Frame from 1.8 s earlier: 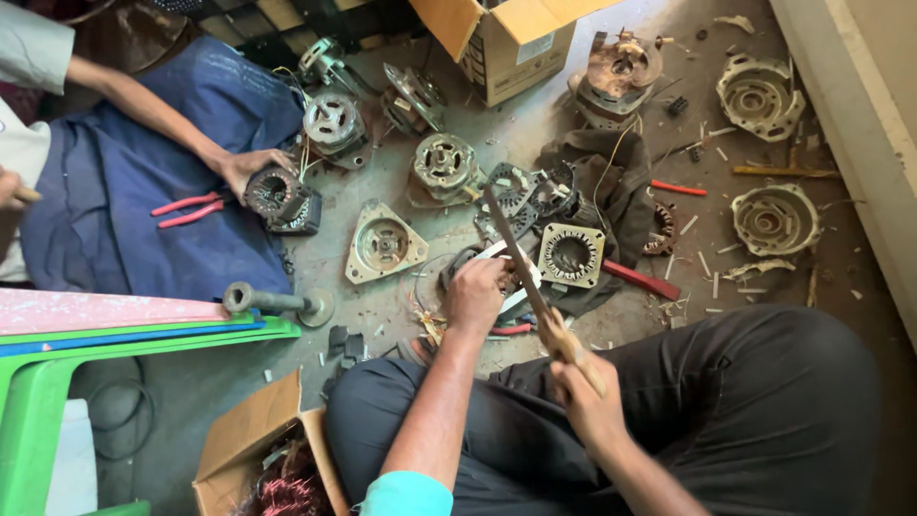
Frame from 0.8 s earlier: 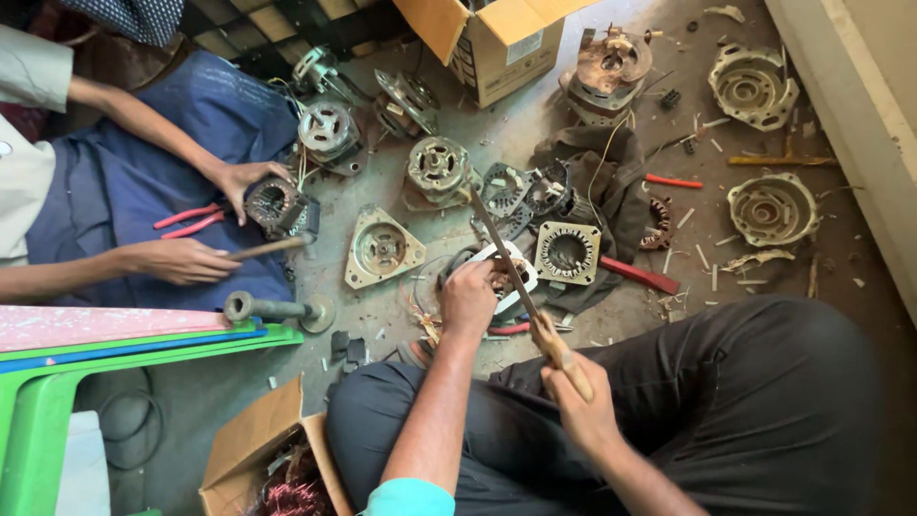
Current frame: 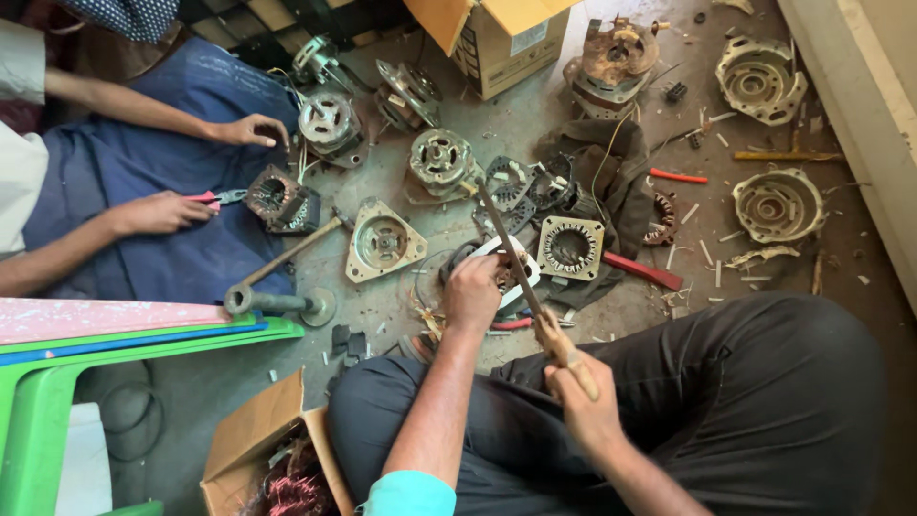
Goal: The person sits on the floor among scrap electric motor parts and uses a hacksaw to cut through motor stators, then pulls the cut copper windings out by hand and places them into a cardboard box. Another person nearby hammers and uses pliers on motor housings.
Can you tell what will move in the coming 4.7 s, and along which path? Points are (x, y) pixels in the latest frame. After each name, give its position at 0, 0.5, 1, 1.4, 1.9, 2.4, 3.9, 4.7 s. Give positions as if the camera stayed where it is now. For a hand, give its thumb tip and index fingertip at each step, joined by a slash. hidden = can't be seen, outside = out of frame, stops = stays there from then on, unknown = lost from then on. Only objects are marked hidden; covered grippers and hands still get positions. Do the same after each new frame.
hand saw with wooden handle: (533, 304) (533, 308) (537, 310) (542, 303) (534, 300) (531, 298) (526, 286) (519, 272)
copper winding coil: (504, 271) (503, 267) (500, 269) (504, 269) (501, 268) (502, 268) (491, 264) (486, 259)
left hand: (485, 270)/(498, 257) (483, 268)/(494, 253) (480, 267)/(493, 253) (492, 268)/(502, 259) (483, 269)/(494, 257) (490, 270)/(500, 263) (480, 269)/(491, 259) (475, 259)/(478, 247)
right hand: (551, 371)/(547, 371) (557, 374)/(549, 374) (564, 377)/(556, 376) (565, 375)/(554, 352) (558, 367)/(548, 355) (552, 369)/(544, 365) (548, 347)/(548, 355) (550, 338)/(543, 338)

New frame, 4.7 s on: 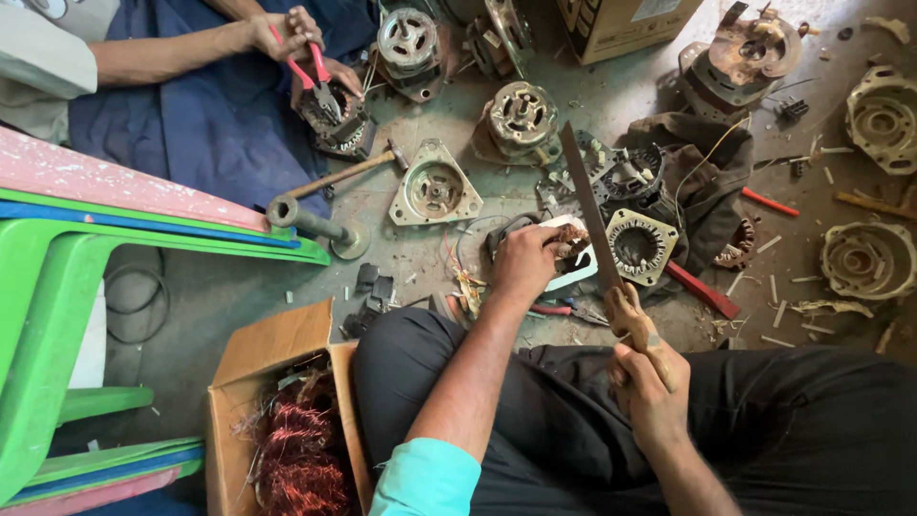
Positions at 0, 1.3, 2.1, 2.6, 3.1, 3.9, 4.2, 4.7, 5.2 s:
hand saw with wooden handle: (608, 272) (588, 277) (597, 279) (602, 281) (595, 284) (614, 300) (612, 325) (617, 318) (614, 306)
left hand: (552, 244)/(559, 232) (545, 248)/(555, 237) (553, 254)/(560, 251) stops
right hand: (625, 349)/(617, 347) (599, 348)/(598, 354) (610, 350)/(606, 354) (613, 350)/(614, 364) (608, 359)/(608, 365) (625, 375)/(619, 371) (626, 402)/(619, 399) (632, 392)/(629, 399) (637, 385)/(629, 378)

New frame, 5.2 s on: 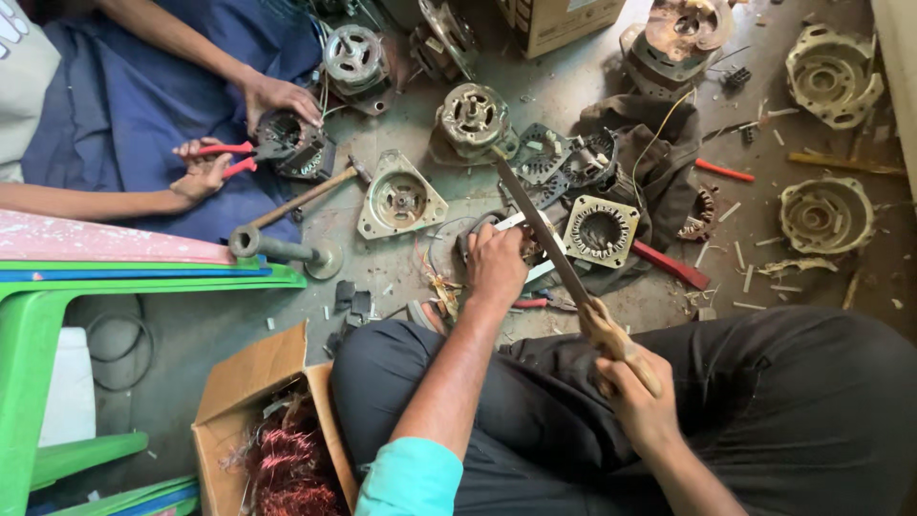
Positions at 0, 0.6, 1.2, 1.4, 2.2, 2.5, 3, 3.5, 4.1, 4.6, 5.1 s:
hand saw with wooden handle: (576, 290) (663, 261) (644, 155) (633, 151) (637, 160) (650, 161) (644, 176) (619, 184) (637, 181) (678, 191) (561, 238)
copper winding coil: (529, 245) (531, 238) (580, 255) (590, 260) (599, 267) (609, 265) (597, 267) (582, 280) (598, 261) (537, 232) (532, 241)
left hand: (514, 244)/(521, 242) (521, 239)/(524, 223) (565, 267)/(580, 249) (577, 269)/(586, 253) (590, 264)/(597, 257) (595, 264)/(605, 252) (585, 261)/(595, 254) (582, 267)/(585, 268) (585, 264)/(590, 253) (537, 243)/(535, 226) (520, 240)/(521, 225)
right hand: (606, 364)/(598, 359) (662, 350)/(653, 321) (589, 277)/(616, 209) (590, 271)/(611, 204) (612, 264)/(637, 216) (635, 248)/(654, 211) (619, 258)/(635, 214) (602, 265)/(613, 232) (622, 247)/(636, 219) (679, 273)/(673, 270) (605, 335)/(594, 319)

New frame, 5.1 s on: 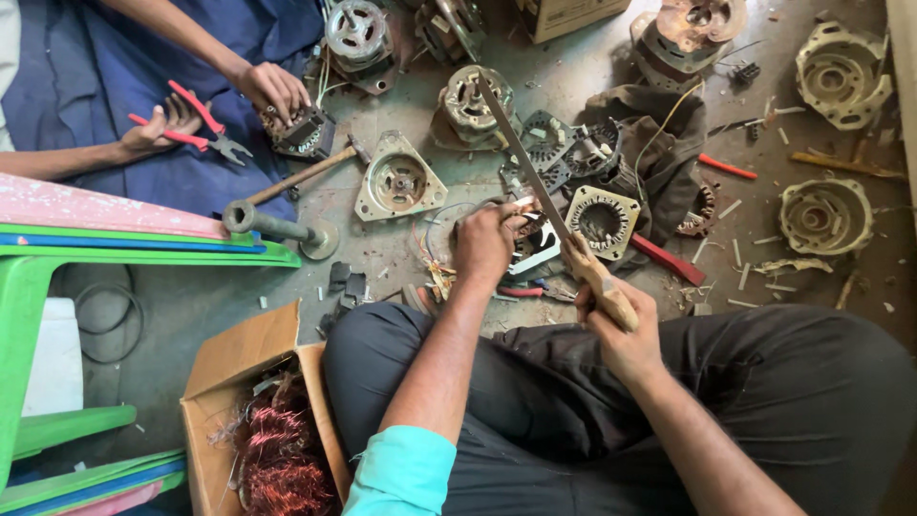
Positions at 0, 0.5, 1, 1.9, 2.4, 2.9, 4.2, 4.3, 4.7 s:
hand saw with wooden handle: (553, 218) (542, 221) (536, 227) (553, 252) (559, 253) (555, 232) (565, 261) (567, 272) (558, 254)
left hand: (513, 220)/(514, 206) (502, 225)/(516, 207) (504, 231)/(513, 223) (509, 229)/(519, 222) (528, 229)/(531, 216) (517, 231)/(529, 222) stops
right hand: (591, 315)/(581, 299) (573, 305)/(566, 295) (566, 306)/(561, 301) (573, 333)/(568, 325) (580, 334)/(580, 330) (580, 312)/(574, 301) (585, 350)/(579, 341) (592, 367)/(584, 355) (579, 340)/(572, 331)

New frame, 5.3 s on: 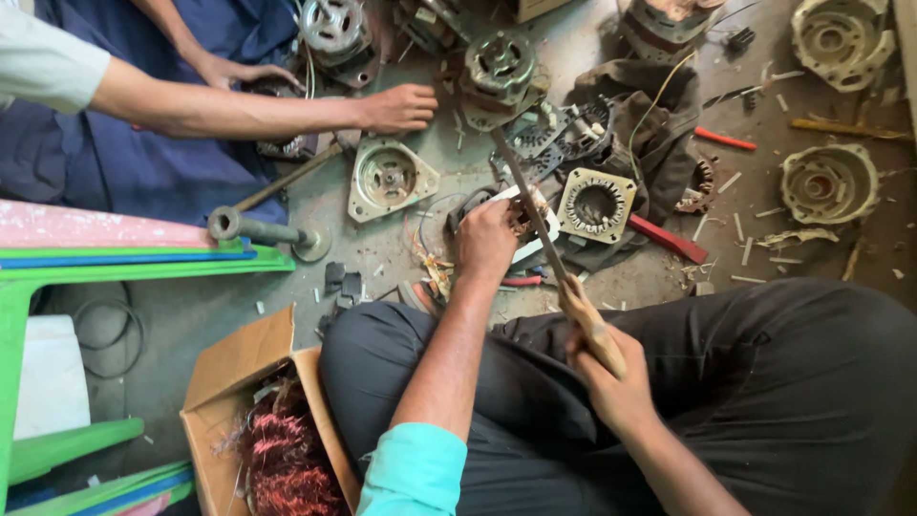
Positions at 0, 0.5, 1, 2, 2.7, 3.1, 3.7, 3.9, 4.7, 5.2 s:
hand saw with wooden handle: (556, 267) (561, 275) (562, 277) (561, 266) (564, 258) (564, 267) (556, 245) (562, 271) (567, 266) (565, 251)
right hand: (576, 358)/(571, 349) (589, 368)/(578, 355) (590, 369)/(581, 360) (587, 357)/(581, 350) (588, 346)/(584, 339) (593, 357)/(585, 348) (583, 336)/(578, 329) (590, 363)/(584, 354) (595, 364)/(588, 354) (594, 343)/(586, 332)

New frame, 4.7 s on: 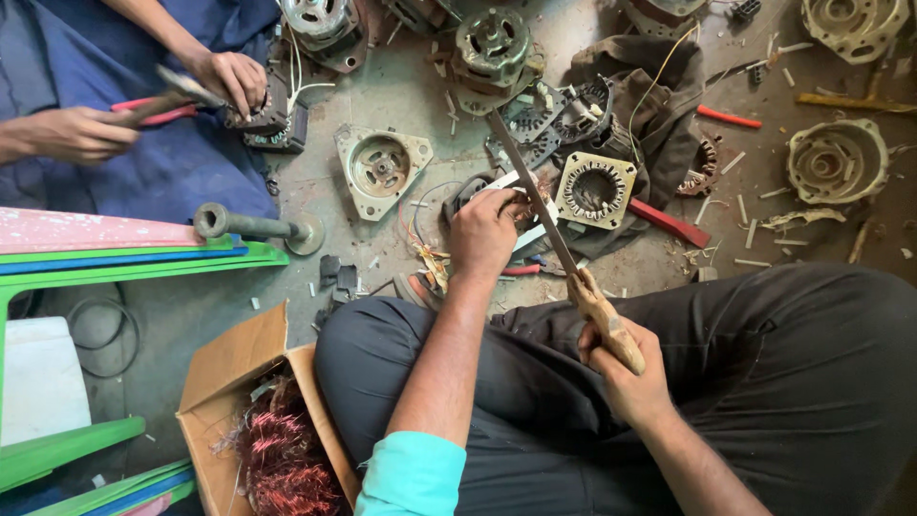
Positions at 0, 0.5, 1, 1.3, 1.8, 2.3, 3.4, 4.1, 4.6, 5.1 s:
hand saw with wooden handle: (563, 255) (561, 240) (573, 268) (572, 250) (597, 206) (534, 181) (525, 190) (531, 200) (541, 210) (554, 226)
left hand: (511, 207)/(510, 193) (510, 206)/(514, 192) (508, 205)/(508, 196) (517, 211)/(529, 203) (525, 211)/(520, 200) (518, 209)/(518, 192) (501, 212)/(509, 195) (502, 212)/(511, 204) stops
right hand: (593, 355)/(586, 345) (592, 334)/(584, 323) (609, 367)/(598, 355) (605, 340)/(596, 327) (626, 322)/(613, 287) (570, 276)/(561, 262) (563, 282)/(555, 273) (569, 295)/(563, 290) (575, 304)/(571, 302) (590, 324)/(584, 319)

